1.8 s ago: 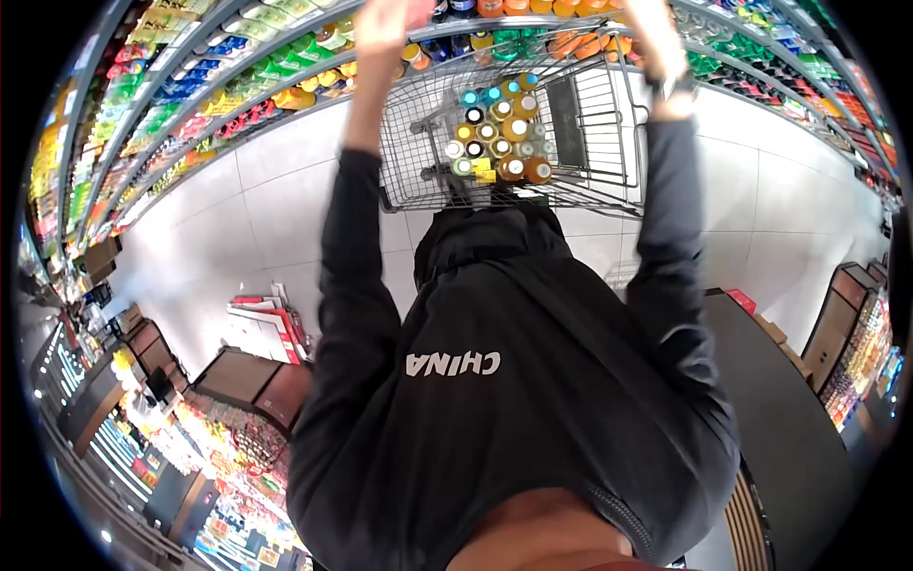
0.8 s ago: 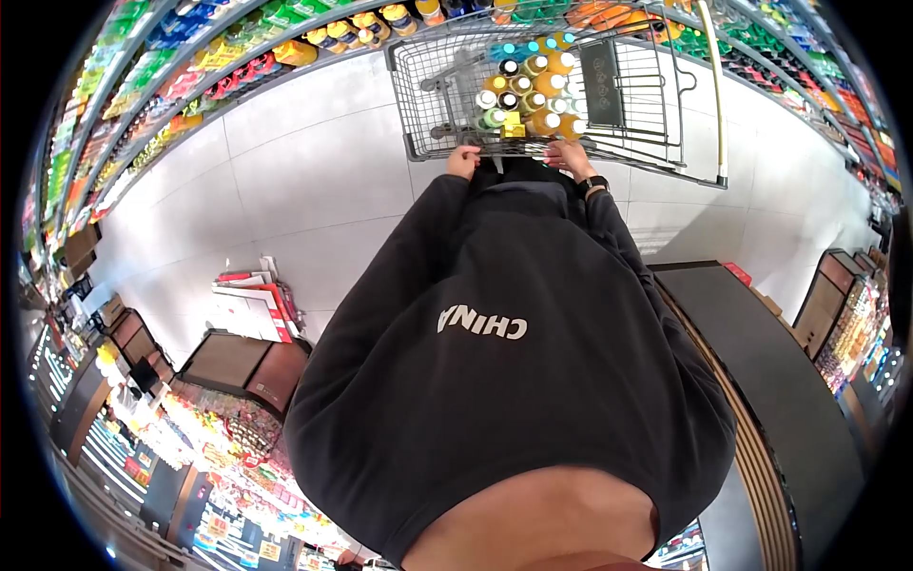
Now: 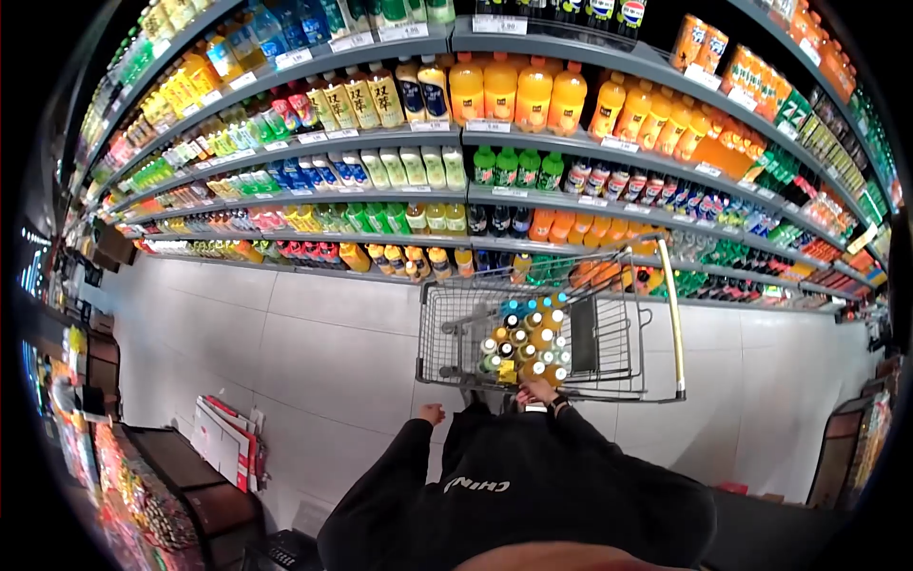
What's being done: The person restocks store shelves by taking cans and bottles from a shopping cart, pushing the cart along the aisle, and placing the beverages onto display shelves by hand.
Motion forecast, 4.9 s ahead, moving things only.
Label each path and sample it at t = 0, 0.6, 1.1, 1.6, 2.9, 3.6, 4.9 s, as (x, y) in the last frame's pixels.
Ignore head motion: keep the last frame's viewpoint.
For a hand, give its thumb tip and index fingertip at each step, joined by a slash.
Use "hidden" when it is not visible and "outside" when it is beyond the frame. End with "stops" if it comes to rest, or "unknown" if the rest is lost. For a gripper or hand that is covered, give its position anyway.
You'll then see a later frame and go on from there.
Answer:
left hand: (439, 400)/(443, 404) (492, 413)/(494, 417) (494, 415)/(494, 421) (484, 423)/(483, 426) (622, 436)/(620, 440) (697, 394)/(692, 397) (711, 341)/(706, 334)
right hand: (521, 382)/(518, 387) (543, 400)/(537, 405) (549, 402)/(541, 405) (546, 410)/(539, 414) (652, 492)/(644, 488) (675, 477)/(674, 475) (699, 308)/(694, 313)

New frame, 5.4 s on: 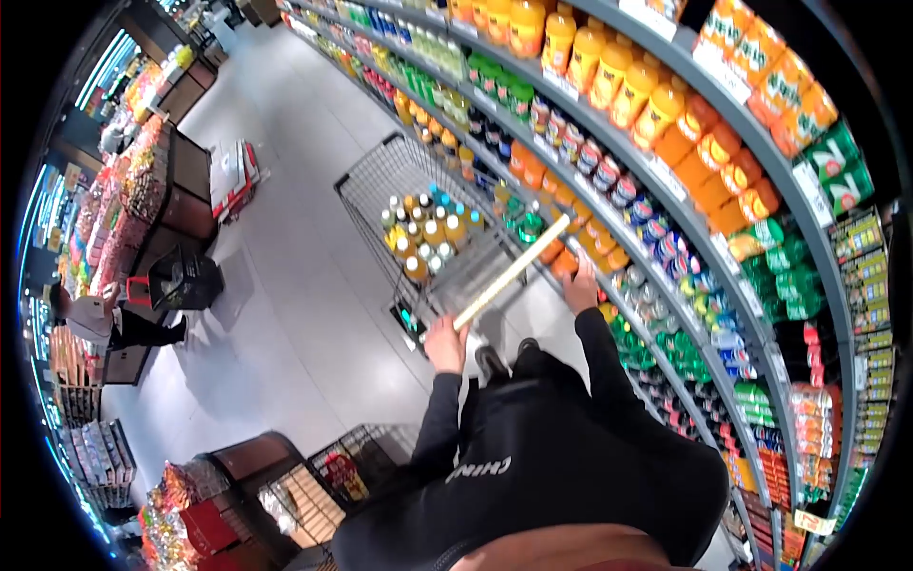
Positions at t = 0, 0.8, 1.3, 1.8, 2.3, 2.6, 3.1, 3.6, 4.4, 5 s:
wire shopping cart with yellow handle: (435, 236) (427, 213) (417, 200) (401, 182) (396, 168) (393, 158) (388, 145) (383, 141) stops
left hand: (467, 326)/(452, 318) (463, 314)/(448, 318) (430, 290)/(416, 295) (396, 260)/(385, 262) (389, 232)/(377, 234) (382, 216)/(373, 218) (372, 194)/(364, 198) (364, 184)/(359, 187) stops
right hand: (565, 272)/(577, 250) (547, 229)/(545, 226) (521, 215)/(520, 212) (494, 200)/(495, 198) (481, 173)/(478, 170) (473, 162)/(476, 160) (461, 139)/(463, 141) (455, 134)/(455, 132) stops

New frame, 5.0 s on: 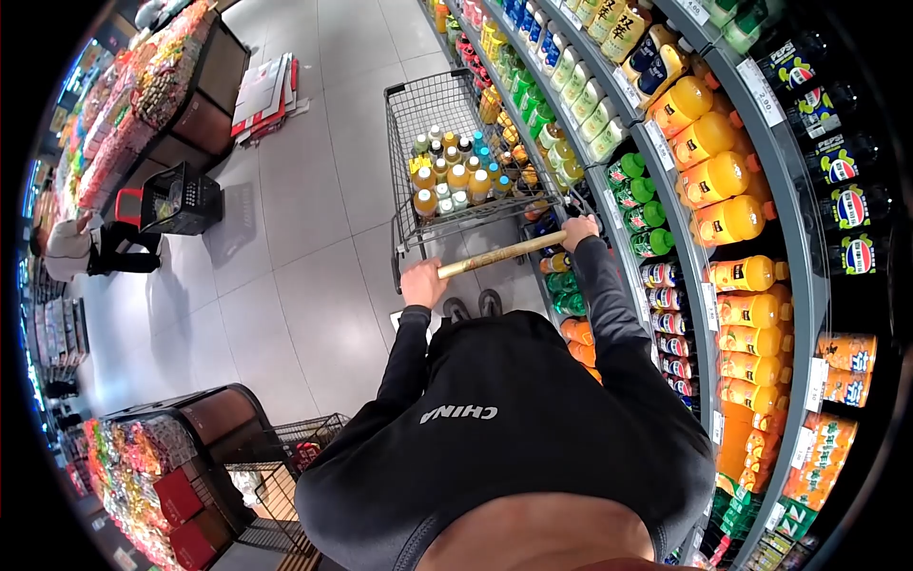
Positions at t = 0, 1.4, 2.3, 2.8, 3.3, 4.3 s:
left hand: (446, 273)/(437, 270) (436, 265)/(427, 265) (439, 274)/(431, 272) (452, 278)/(441, 264) (437, 357)/(439, 355) (341, 387)/(347, 386)
right hand: (564, 241)/(566, 236) (559, 232)/(558, 229) (561, 236)/(563, 234) (498, 293)/(500, 285) (541, 318)/(539, 323) (407, 327)/(411, 330)

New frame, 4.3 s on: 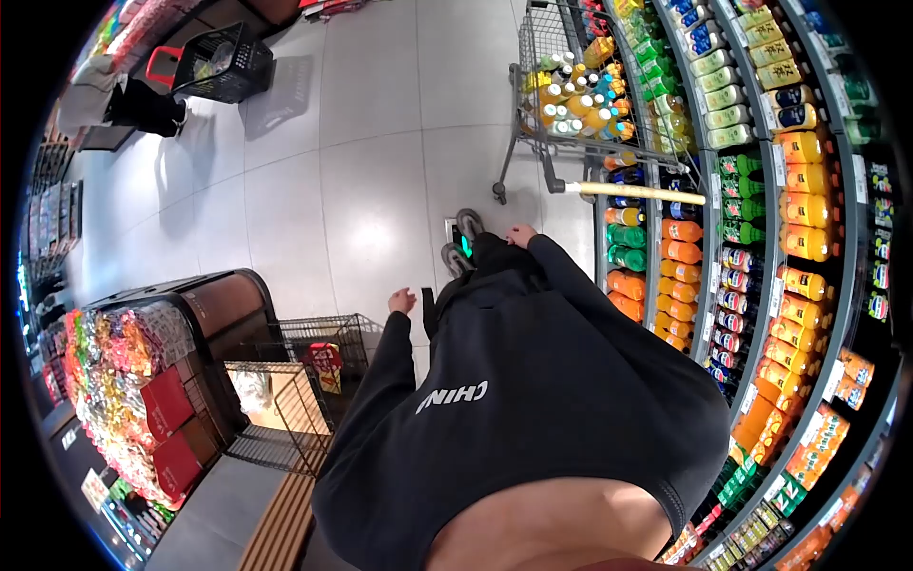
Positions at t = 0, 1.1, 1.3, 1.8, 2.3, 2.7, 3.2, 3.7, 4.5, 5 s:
pale green milk tea bottle with white cap: (548, 66) (548, 66) (548, 66) (548, 66) (548, 66) (548, 66) (546, 65) (551, 63) (645, 18) outside
left hand: (406, 285)/(410, 285) (393, 84)/(393, 92) (401, 52)/(401, 59) (421, 25)/(421, 31) (500, 23)/(497, 31) (543, 29)/(540, 33) (537, 58)/(543, 60) (537, 60)/(551, 62) (621, 15)/(638, 17) outside/(674, 2)
right hand: (505, 234)/(506, 238) (487, 145)/(483, 149) (490, 130)/(483, 134) (484, 101)/(479, 106) (547, 48)/(541, 49) (540, 58)/(546, 72) (548, 56)/(552, 75) (554, 53)/(556, 68) (665, 22)/(670, 29) outside

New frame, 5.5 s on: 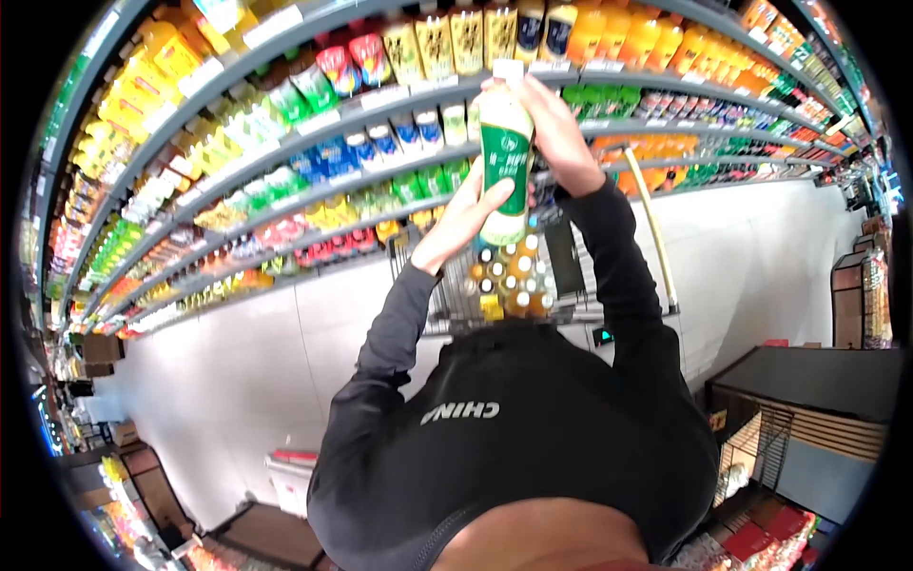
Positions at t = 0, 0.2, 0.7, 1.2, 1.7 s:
pale green milk tea bottle with white cap: (505, 157) (507, 124) (491, 17) outside outside
left hand: (511, 181)/(517, 161) (519, 154)/(503, 109) (508, 37)/(488, 12) outside outside
right hand: (520, 81)/(490, 80) (517, 45)/(485, 43) outside unknown

